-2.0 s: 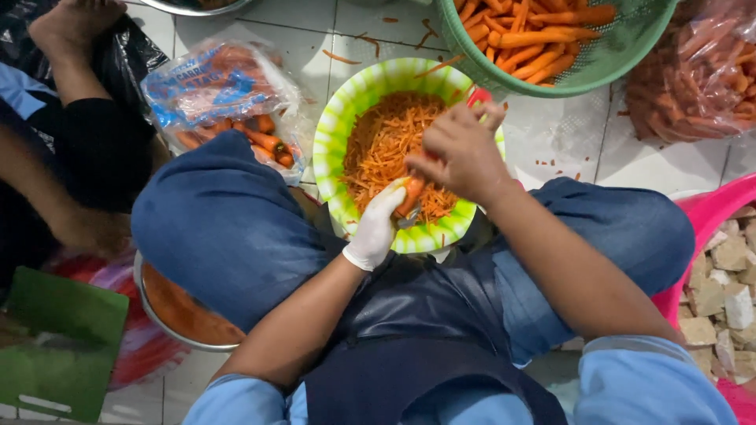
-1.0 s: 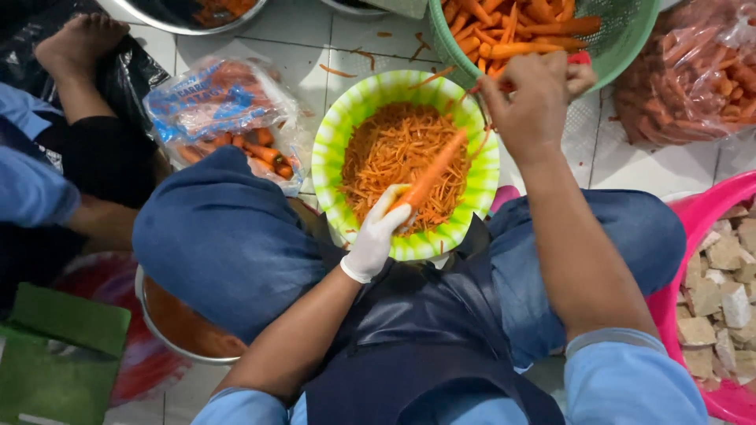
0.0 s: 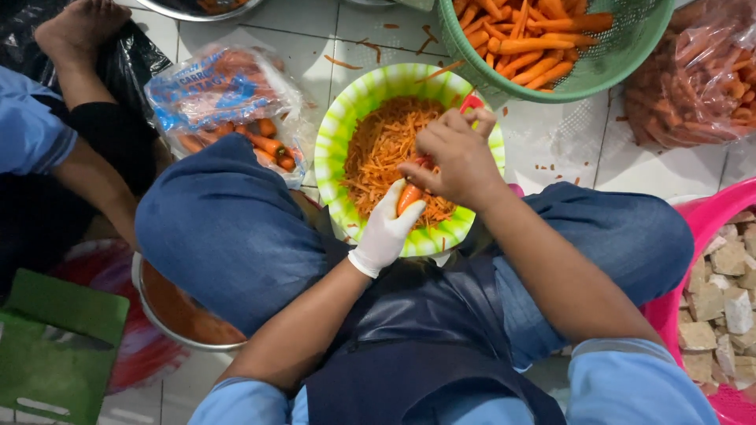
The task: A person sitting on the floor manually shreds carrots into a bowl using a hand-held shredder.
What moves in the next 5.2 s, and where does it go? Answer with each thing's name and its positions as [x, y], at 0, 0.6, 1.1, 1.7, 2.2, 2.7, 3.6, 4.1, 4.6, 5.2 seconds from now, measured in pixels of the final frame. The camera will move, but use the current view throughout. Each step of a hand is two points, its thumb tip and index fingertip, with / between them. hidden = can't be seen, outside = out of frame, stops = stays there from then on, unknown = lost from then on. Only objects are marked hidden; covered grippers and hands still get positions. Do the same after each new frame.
red hand-held peeler: [463, 112] [500, 99] [520, 79] [462, 115] [496, 111] [485, 101] [495, 98] [479, 167] [440, 199] [475, 141]
slender carrot: [411, 194] [426, 162] [427, 161] [407, 186] [425, 161] [409, 174] [417, 166] [401, 141] [389, 178] [429, 172]
left hand: [425, 206]/[409, 182] [412, 201]/[413, 179] [407, 197]/[411, 180] [419, 196]/[408, 174] [416, 195]/[409, 174] [411, 195]/[405, 168] [408, 201]/[399, 170] [397, 186]/[394, 166] [409, 186]/[396, 164] [418, 202]/[422, 193]
right hand: [396, 162]/[428, 153] [450, 111]/[475, 112] [456, 95]/[483, 99] [394, 157]/[427, 148] [461, 94]/[489, 95] [409, 138]/[441, 131] [429, 115]/[456, 122] [468, 143]/[471, 150] [423, 177]/[424, 173] [447, 149]/[460, 135]

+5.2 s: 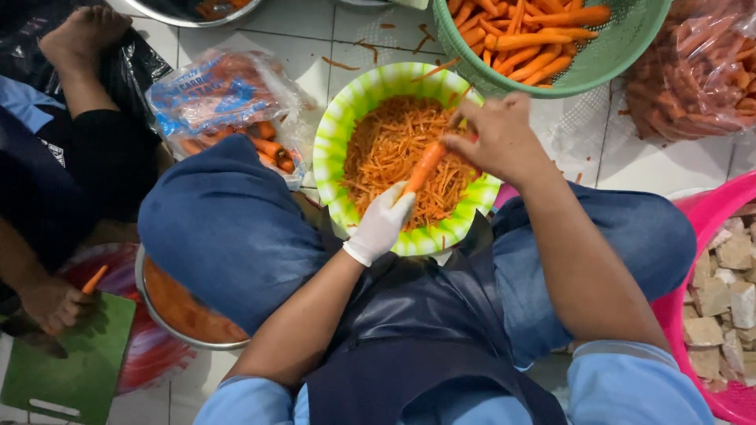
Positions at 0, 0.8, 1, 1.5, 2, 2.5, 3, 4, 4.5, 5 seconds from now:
red hand-held peeler: [470, 136] [489, 95] [467, 105] [445, 138] [479, 96] [475, 96] [454, 115] [447, 114] [454, 116] [448, 134]
slender carrot: [425, 168] [417, 165] [408, 178] [410, 162] [410, 164] [407, 168] [398, 179] [396, 179] [401, 182] [408, 160]
left hand: [414, 198]/[419, 189] [407, 195]/[411, 187] [407, 194]/[409, 184] [399, 185]/[409, 179] [404, 191]/[411, 180] [405, 191]/[403, 177] [402, 187]/[402, 180] [402, 188]/[403, 182] [403, 190]/[398, 180] [398, 183]/[407, 185]
right hand: [442, 145]/[455, 130] [417, 129]/[447, 129] [398, 147]/[424, 144] [423, 119]/[436, 128] [410, 126]/[438, 126] [403, 132]/[432, 129] [382, 158]/[413, 153] [380, 147]/[409, 143] [382, 148]/[413, 147] [420, 116]/[432, 132]

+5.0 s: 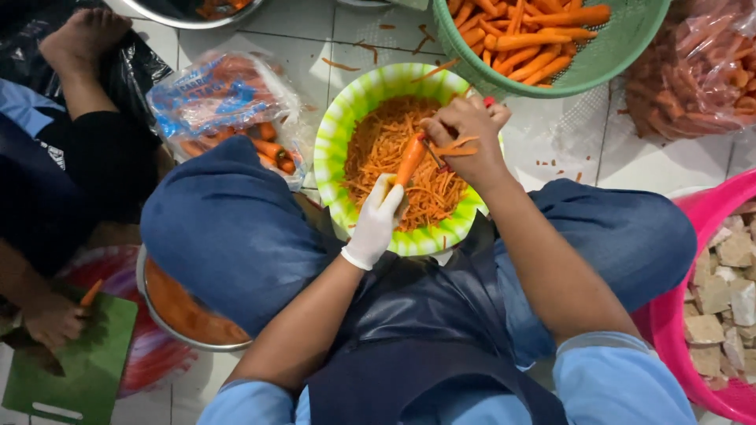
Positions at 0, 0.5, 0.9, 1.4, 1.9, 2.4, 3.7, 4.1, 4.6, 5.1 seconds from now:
red hand-held peeler: [449, 136] [450, 119] [498, 85] [488, 100] [499, 91] [499, 87] [495, 96] [455, 123] [499, 108] [476, 112]
slender carrot: [409, 162] [402, 184] [418, 165] [418, 169] [416, 169] [416, 167] [415, 167] [402, 188] [411, 164] [407, 163]
left hand: [400, 186]/[408, 187] [405, 192]/[408, 182] [409, 197]/[415, 183] [410, 201]/[412, 186] [412, 197]/[408, 182] [411, 195]/[404, 183] [409, 197]/[401, 186] stops
right hand: [420, 118]/[433, 134] [384, 159]/[417, 156] [421, 118]/[448, 122] [449, 98]/[468, 107] [427, 113]/[458, 118] [429, 108]/[457, 112] [415, 125]/[443, 124] [389, 162]/[417, 155] [432, 117]/[447, 119] [443, 104]/[461, 111]

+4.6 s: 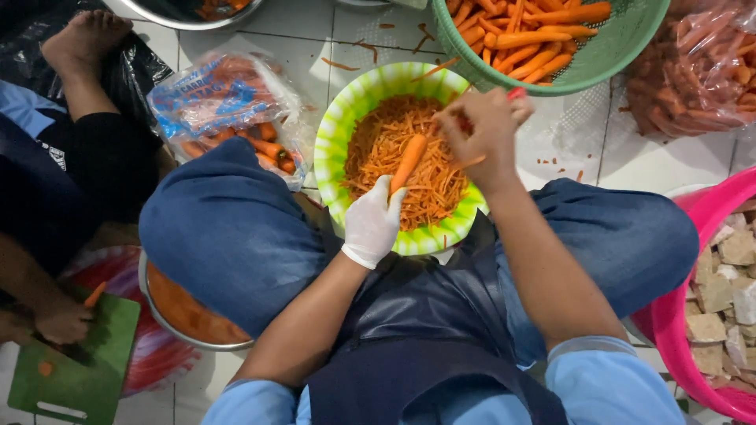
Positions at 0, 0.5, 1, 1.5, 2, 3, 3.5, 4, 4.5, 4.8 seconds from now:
red hand-held peeler: [496, 106] [473, 110] [453, 209] [440, 183] [461, 130] [434, 177] [435, 175] [436, 177] [443, 176] [424, 179]
slender carrot: [408, 163] [402, 163] [460, 118] [521, 17] stops
left hand: [405, 192]/[397, 185] [403, 193]/[403, 187] [471, 137]/[468, 127] [319, 53]/[314, 52] [289, 114]/[289, 118] [288, 144]/[278, 138] [280, 141]/[274, 141] [278, 121]/[268, 128] [273, 120]/[266, 119] [265, 98]/[255, 92]
right hand: [428, 116]/[444, 118] [440, 102]/[458, 110] [414, 216]/[419, 211] [441, 185]/[424, 178] [416, 116]/[436, 84] [403, 165]/[413, 159] [400, 162]/[409, 156] [403, 162]/[412, 159] [407, 165]/[416, 162] [413, 164]/[420, 171]

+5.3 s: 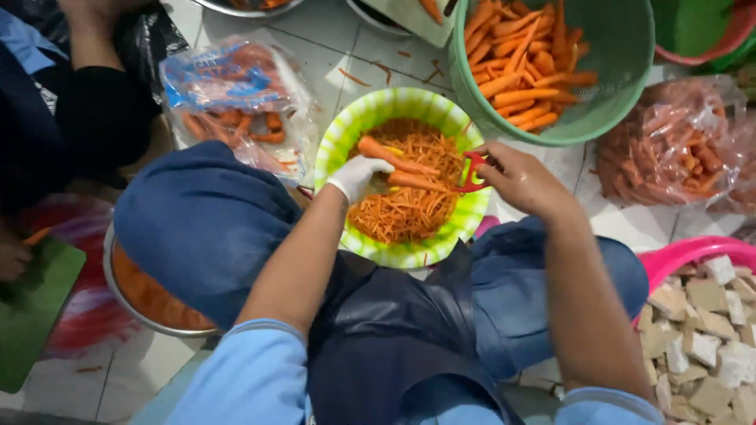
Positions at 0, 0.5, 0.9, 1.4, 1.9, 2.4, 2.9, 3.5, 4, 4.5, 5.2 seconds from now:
red hand-held peeler: [474, 172] [468, 187] [465, 185] [473, 143] [434, 150] [419, 220] [401, 160] [398, 143] [426, 196] [420, 231] [408, 230]
thick tapered carrot: [387, 155] [372, 160] [368, 159] [421, 137] [395, 141] [377, 121] [383, 122] [384, 136] [371, 129] [371, 121] [361, 113]
pair of small carrots: [416, 182] [399, 196] stops
left hand: [399, 169]/[390, 155] [372, 188]/[365, 177] [361, 187]/[362, 179] [410, 131]/[400, 111] [377, 96]/[384, 76] [333, 80]/[344, 70] [354, 91]/[366, 78] [337, 88]/[362, 84] [337, 81]/[345, 74] [332, 75]/[339, 60] [313, 67]/[332, 53]
right hand: [480, 171]/[478, 155] [476, 179]/[471, 173] [475, 183]/[473, 167] [477, 162]/[484, 141] [445, 173]/[449, 153] [429, 235]/[432, 223] [412, 196]/[418, 180] [412, 173]/[420, 160] [440, 225]/[448, 213] [431, 249]/[437, 238] [422, 247]/[425, 237]

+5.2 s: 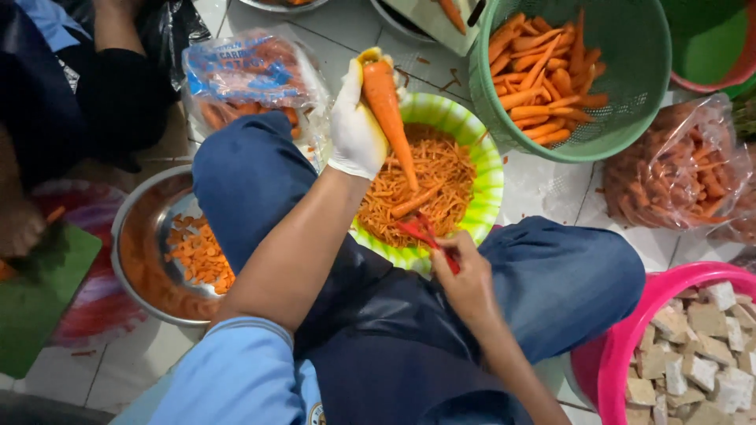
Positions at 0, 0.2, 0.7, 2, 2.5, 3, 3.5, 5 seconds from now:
red hand-held peeler: [425, 235] [452, 216] [421, 209] [419, 164] [440, 152] [438, 219] [421, 222] [552, 150]
thick tapered carrot: [389, 118] [399, 132] [389, 130] [399, 130] [399, 132] [392, 131] [391, 133] [499, 181]
left hand: [352, 68]/[371, 57] [380, 77]/[392, 71] [371, 81]/[380, 68] [385, 86]/[401, 77] [373, 81]/[400, 69] [359, 73]/[390, 67] [368, 75]/[388, 72] [485, 183]/[493, 171]
right hand: [438, 253]/[442, 243] [463, 244]/[470, 234] [430, 233]/[437, 224] [426, 197]/[434, 189] [449, 186]/[460, 176] [448, 242]/[454, 233] [429, 244]/[437, 239] [518, 151]/[523, 151]

